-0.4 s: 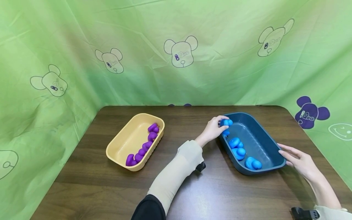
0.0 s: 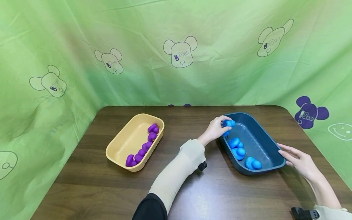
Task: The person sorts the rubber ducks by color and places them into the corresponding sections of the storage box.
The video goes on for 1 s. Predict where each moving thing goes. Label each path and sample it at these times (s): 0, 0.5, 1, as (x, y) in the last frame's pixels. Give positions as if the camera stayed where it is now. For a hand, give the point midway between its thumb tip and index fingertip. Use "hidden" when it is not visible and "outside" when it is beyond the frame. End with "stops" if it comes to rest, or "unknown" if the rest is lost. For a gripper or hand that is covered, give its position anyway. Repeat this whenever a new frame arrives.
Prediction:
blue rubber duck: (229, 123) (231, 124) (234, 132)

